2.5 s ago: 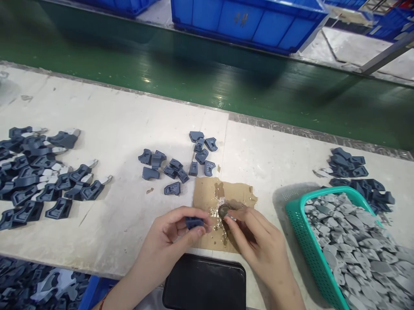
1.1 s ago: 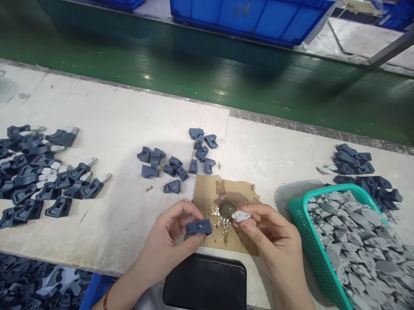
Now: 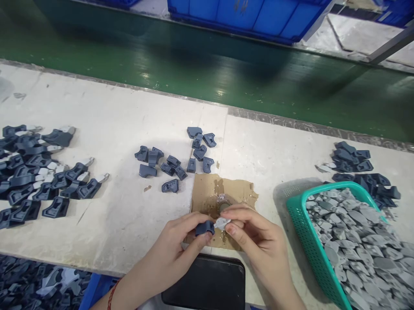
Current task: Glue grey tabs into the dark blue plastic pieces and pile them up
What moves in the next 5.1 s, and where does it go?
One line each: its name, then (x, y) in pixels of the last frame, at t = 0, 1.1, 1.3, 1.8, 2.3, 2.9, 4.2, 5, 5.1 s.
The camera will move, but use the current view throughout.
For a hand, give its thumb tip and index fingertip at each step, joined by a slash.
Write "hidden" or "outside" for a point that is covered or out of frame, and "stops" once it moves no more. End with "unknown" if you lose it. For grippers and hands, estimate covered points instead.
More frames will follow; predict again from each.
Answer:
dark blue plastic piece: (204, 228) (207, 240) (206, 242) (124, 196) (95, 183) stops
grey tab: (222, 223) (220, 241) (217, 241) (141, 187) (101, 171) stops
dark blue plastic piece: (170, 186) (170, 186) (170, 186) (170, 186) (170, 186) (173, 191) (198, 215) (204, 224) (203, 224)
grey tab: hidden hidden hidden hidden hidden (261, 207) (234, 212) (222, 223) (220, 224)
left hand: (210, 231)/(219, 225) (212, 243)/(221, 245) (212, 243)/(219, 247) (133, 195)/(134, 190) (111, 180)/(105, 169) (177, 194)/(177, 186) (205, 216)/(202, 213) (210, 221)/(217, 226) (210, 220)/(215, 226)
right hand: (224, 224)/(220, 221) (223, 241)/(219, 248) (220, 239)/(214, 247) (331, 208)/(331, 204) (314, 201)/(315, 205) (261, 211)/(258, 206) (236, 218)/(231, 212) (224, 225)/(219, 223) (223, 226)/(217, 225)

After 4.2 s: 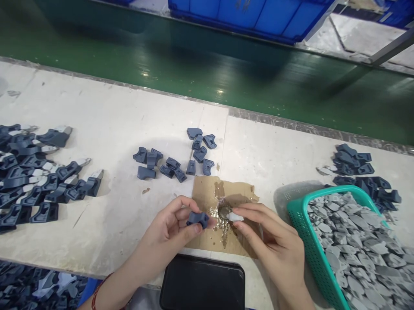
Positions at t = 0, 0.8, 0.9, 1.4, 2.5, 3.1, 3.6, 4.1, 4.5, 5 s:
dark blue plastic piece: (197, 220) (203, 229) (203, 229) (206, 230) (122, 202) (73, 204) (82, 214) stops
grey tab: (235, 217) (222, 229) (220, 230) (221, 231) (139, 192) (83, 193) (90, 196) (97, 200) stops
dark blue plastic piece: (146, 173) (146, 173) (146, 173) (146, 173) (146, 173) (146, 173) (146, 176) (154, 196) (200, 218) (202, 224)
grey tab: hidden hidden hidden hidden hidden hidden (302, 214) (244, 212) (241, 213) (238, 214)
left hand: (205, 221)/(201, 217) (210, 226)/(217, 231) (210, 225)/(215, 231) (213, 231)/(217, 238) (137, 202)/(137, 189) (93, 194)/(85, 173) (151, 187)/(153, 177) (157, 198)/(160, 192) (203, 224)/(210, 215) (208, 228)/(206, 224)
right hand: (236, 222)/(231, 216) (224, 230)/(219, 229) (223, 231)/(217, 231) (223, 235)/(219, 235) (319, 213)/(316, 212) (315, 210)/(313, 212) (304, 217)/(303, 208) (247, 208)/(246, 217) (232, 213)/(231, 227) (230, 216)/(226, 228)

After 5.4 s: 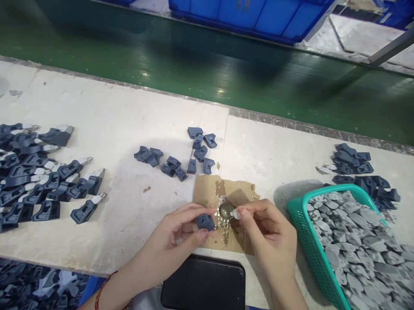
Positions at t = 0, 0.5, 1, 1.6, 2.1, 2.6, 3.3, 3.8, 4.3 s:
dark blue plastic piece: (206, 223) (208, 228) (205, 230) (203, 232) (205, 239) (171, 225) (100, 192) hidden hidden
grey tab: (235, 214) (239, 224) (221, 229) (215, 231) (219, 239) (189, 219) (117, 189) hidden hidden
dark blue plastic piece: (140, 153) (140, 153) (140, 153) (140, 153) (140, 153) (140, 153) (140, 153) (138, 160) (133, 185)
grey tab: hidden hidden hidden hidden hidden hidden (330, 217) (258, 212) (232, 213)
left hand: (208, 226)/(223, 216) (212, 234)/(219, 224) (215, 236)/(213, 234) (213, 237)/(212, 241) (216, 244)/(208, 251) (175, 225)/(177, 217) (115, 191)/(114, 175) (145, 164)/(149, 154) (131, 182)/(134, 171)
right hand: (239, 207)/(239, 216) (242, 211)/(252, 233) (223, 221)/(232, 242) (215, 223)/(226, 243) (222, 227)/(226, 253) (283, 221)/(278, 224) (318, 223)/(319, 219) (261, 204)/(252, 213) (236, 210)/(228, 212)

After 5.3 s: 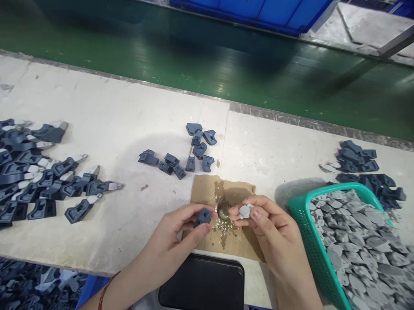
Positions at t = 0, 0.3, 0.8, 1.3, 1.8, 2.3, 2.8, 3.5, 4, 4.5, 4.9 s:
dark blue plastic piece: (202, 218) (202, 221) (202, 218) (208, 227) (206, 227) (204, 229) (205, 234) (176, 227) (91, 192) hidden hidden
grey tab: (245, 211) (237, 210) (231, 213) (231, 222) (222, 223) (219, 225) (221, 231) (193, 222) (111, 186) (113, 189) (116, 193)
dark blue plastic piece: (149, 159) (149, 159) (149, 159) (149, 159) (149, 159) (149, 159) (149, 159) (149, 159) (149, 159) (149, 159) (141, 167)
left hand: (210, 221)/(218, 215) (207, 223)/(218, 216) (208, 223)/(219, 206) (215, 231)/(218, 224) (215, 232)/(219, 222) (214, 233)/(217, 223) (213, 239)/(219, 230) (179, 226)/(191, 213) (98, 196)/(112, 178) (135, 177)/(139, 153) (142, 175)/(142, 169)
right hand: (247, 208)/(240, 206) (240, 215)/(238, 214) (235, 218)/(231, 216) (234, 221)/(235, 223) (226, 224)/(227, 226) (222, 227)/(226, 233) (225, 235)/(224, 246) (304, 222)/(290, 218) (311, 211)/(304, 206) (311, 211)/(300, 206) (325, 210)/(318, 204)

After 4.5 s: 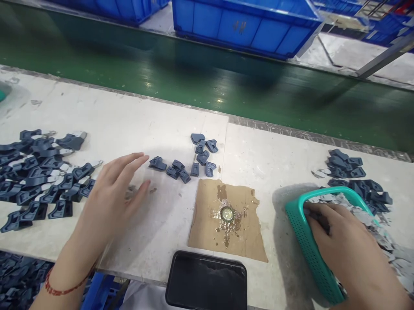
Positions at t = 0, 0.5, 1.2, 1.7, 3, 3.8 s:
dark blue plastic piece: (158, 165) (153, 171) (202, 207) (207, 211) (215, 226) (212, 230)
grey tab: hidden hidden (243, 211) hidden (228, 223) (224, 229)
left hand: (148, 180)/(153, 159) (155, 177)/(154, 172) (213, 213)/(218, 208) (214, 215)/(217, 216) (228, 233)/(218, 233) (226, 237)/(215, 241)
right hand: (307, 213)/(297, 209) (317, 210)/(311, 205) (247, 202)/(243, 211) (234, 212)/(235, 223) (229, 217)/(234, 235) (229, 223)/(229, 244)

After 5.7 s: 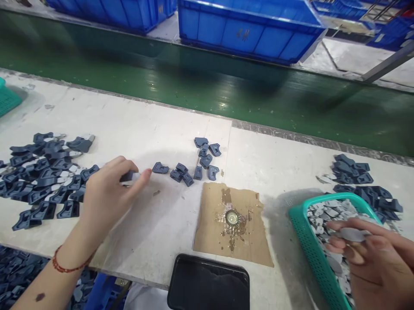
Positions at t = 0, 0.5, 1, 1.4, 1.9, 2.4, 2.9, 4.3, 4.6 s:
dark blue plastic piece: (160, 168) (160, 168) (150, 168) (208, 218) (209, 216) (208, 219) (209, 221) (205, 221) (206, 226)
grey tab: hidden (269, 220) (242, 217) (238, 220) (242, 219) (228, 218) (219, 218) (216, 220) (221, 225)
left hand: (147, 172)/(136, 184) (157, 171)/(154, 153) (162, 174)/(158, 169) (215, 225)/(220, 219) (218, 223)/(219, 223) (214, 224)/(217, 223) (215, 225)/(217, 223) (214, 225)/(217, 226) (216, 230)/(219, 228)

